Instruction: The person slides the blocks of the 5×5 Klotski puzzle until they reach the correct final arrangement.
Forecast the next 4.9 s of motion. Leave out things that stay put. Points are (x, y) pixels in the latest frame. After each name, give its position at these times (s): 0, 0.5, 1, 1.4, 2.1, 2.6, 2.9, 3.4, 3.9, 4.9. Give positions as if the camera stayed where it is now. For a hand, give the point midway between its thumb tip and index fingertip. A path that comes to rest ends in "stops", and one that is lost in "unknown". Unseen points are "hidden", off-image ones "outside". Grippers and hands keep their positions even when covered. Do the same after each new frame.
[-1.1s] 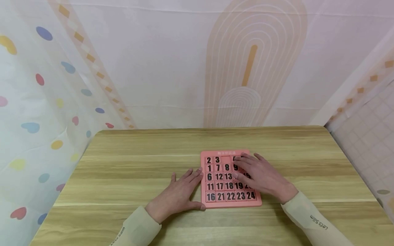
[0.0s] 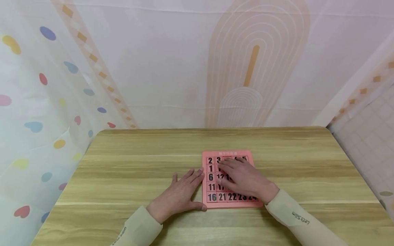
pink number 3 tile: (219, 161) (221, 161) (223, 160) (224, 160) (226, 160) stops
right hand: (208, 172) (211, 171) (213, 171) (214, 171) (216, 170) (217, 170) (219, 169) (241, 171) (246, 177) (245, 179)

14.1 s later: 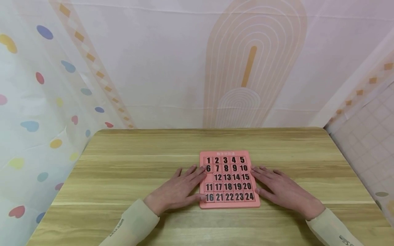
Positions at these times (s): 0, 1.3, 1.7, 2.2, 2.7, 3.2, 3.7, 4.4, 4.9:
pink number 11 tile: (209, 187) (209, 187) (209, 186) (209, 182) (209, 180) stops
left hand: (197, 183) (195, 203) (195, 201) (196, 198) (197, 195) (197, 194) (196, 195) (196, 210) (196, 206)

